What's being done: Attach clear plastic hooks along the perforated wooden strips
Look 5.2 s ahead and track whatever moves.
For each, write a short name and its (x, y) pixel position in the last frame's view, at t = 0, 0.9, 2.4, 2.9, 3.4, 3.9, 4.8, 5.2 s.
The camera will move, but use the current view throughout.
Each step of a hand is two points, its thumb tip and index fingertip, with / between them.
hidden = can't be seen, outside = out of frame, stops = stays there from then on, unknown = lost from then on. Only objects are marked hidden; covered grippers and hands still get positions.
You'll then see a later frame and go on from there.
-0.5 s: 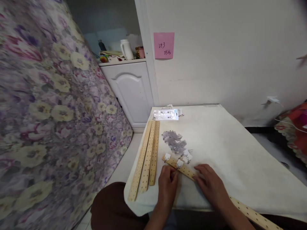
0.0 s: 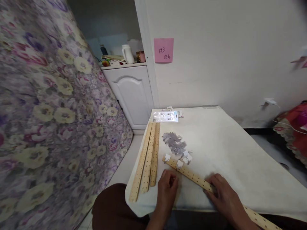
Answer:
perforated wooden strip: (201, 183) (193, 180) (195, 182) stops
clear plastic hook: hidden hidden (187, 154) (185, 165) stops
left hand: (175, 180)/(176, 182) (176, 179)/(177, 181) (176, 178)/(177, 182) (177, 178)/(178, 178) (179, 176)/(182, 175) stops
right hand: (208, 190)/(206, 184) (197, 185)/(197, 181) (193, 158)/(196, 159) (186, 165)/(189, 165) stops

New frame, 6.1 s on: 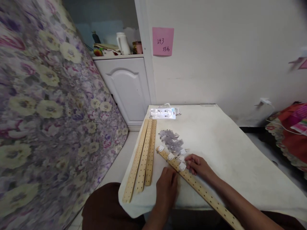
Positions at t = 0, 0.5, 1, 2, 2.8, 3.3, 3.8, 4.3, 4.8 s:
clear plastic hook: (183, 151) (183, 152) (184, 151) (196, 178) stops
left hand: (175, 176)/(177, 178) (175, 175)/(177, 177) (175, 175)/(177, 178) (183, 190)/(187, 190) (192, 189)/(196, 187) (192, 189)/(195, 187) (192, 189)/(195, 188) (190, 189)/(194, 190) (190, 189)/(193, 190)
right hand: (187, 161)/(186, 162) (186, 153)/(184, 149) (187, 152)/(188, 153) (198, 177)/(201, 178) (200, 178)/(199, 177) (198, 178)/(198, 178) (197, 179)/(197, 179) stops

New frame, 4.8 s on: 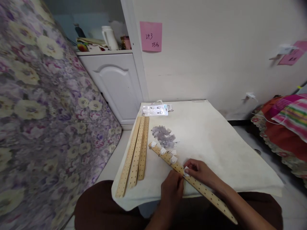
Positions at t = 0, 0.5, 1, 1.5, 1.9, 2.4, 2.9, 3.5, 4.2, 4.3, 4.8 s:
clear plastic hook: hidden (174, 153) (174, 152) (174, 151) (195, 156) (202, 178) (205, 183) stops
left hand: (180, 180)/(183, 181) (180, 181)/(182, 183) (179, 181)/(181, 183) (178, 181)/(181, 183) (179, 181)/(181, 183) (183, 188)/(185, 189) (189, 199)/(196, 191) (191, 199)/(201, 187) stops
right hand: (187, 171)/(185, 170) (189, 164)/(186, 167) (177, 155)/(174, 151) (178, 155)/(176, 151) (198, 156)/(196, 154) (205, 176)/(202, 174) (206, 181)/(202, 180) stops

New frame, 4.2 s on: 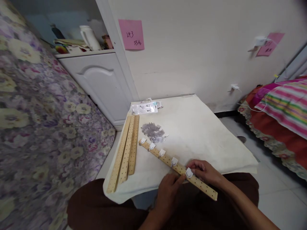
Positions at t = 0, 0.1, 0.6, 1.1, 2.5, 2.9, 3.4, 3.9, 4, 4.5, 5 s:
clear plastic hook: hidden hidden hidden hidden (188, 152) (209, 176) (209, 183) stops
left hand: (178, 185)/(186, 175) (179, 186)/(186, 175) (178, 186)/(186, 175) (174, 187)/(182, 179) (171, 186)/(177, 185) (199, 204)/(199, 196) (209, 198)/(208, 191) (209, 198)/(209, 191) (209, 198)/(209, 191) (207, 195)/(208, 190) (204, 194)/(205, 190)
right hand: (191, 171)/(188, 170) (191, 171)/(188, 170) (191, 170)/(187, 169) (191, 163)/(189, 162) (188, 150)/(188, 151) (209, 173)/(206, 171) (209, 178)/(208, 179) (207, 179)/(206, 179) (207, 179)/(207, 179) (208, 177)/(206, 179) (218, 182)/(215, 186)

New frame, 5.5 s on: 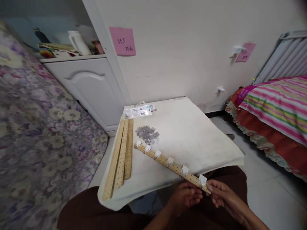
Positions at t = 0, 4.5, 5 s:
perforated wooden strip: (169, 165) (199, 116) (199, 119)
right hand: (207, 186)/(206, 189) (212, 133)/(211, 132) (214, 138)/(216, 136)

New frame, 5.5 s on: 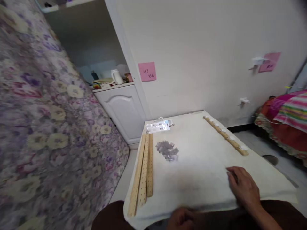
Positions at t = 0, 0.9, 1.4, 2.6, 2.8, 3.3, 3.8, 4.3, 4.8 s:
perforated wooden strip: (150, 163) (151, 163) (154, 164) (153, 159) (154, 164) (182, 182) (187, 175) (189, 174) (183, 172)
left hand: (196, 224)/(194, 221) (150, 196)/(149, 196) (157, 197)/(158, 193) (153, 194)/(154, 188) (155, 194)/(154, 188) (157, 194)/(156, 185) (160, 177)/(154, 166) stops
right hand: (229, 174)/(228, 170) (230, 175)/(229, 173) (229, 176)/(228, 173) (161, 180)/(159, 169) (172, 192)/(166, 177) (218, 209)/(203, 196) (223, 193)/(213, 181) (201, 171)/(198, 170) (177, 160)/(173, 157)

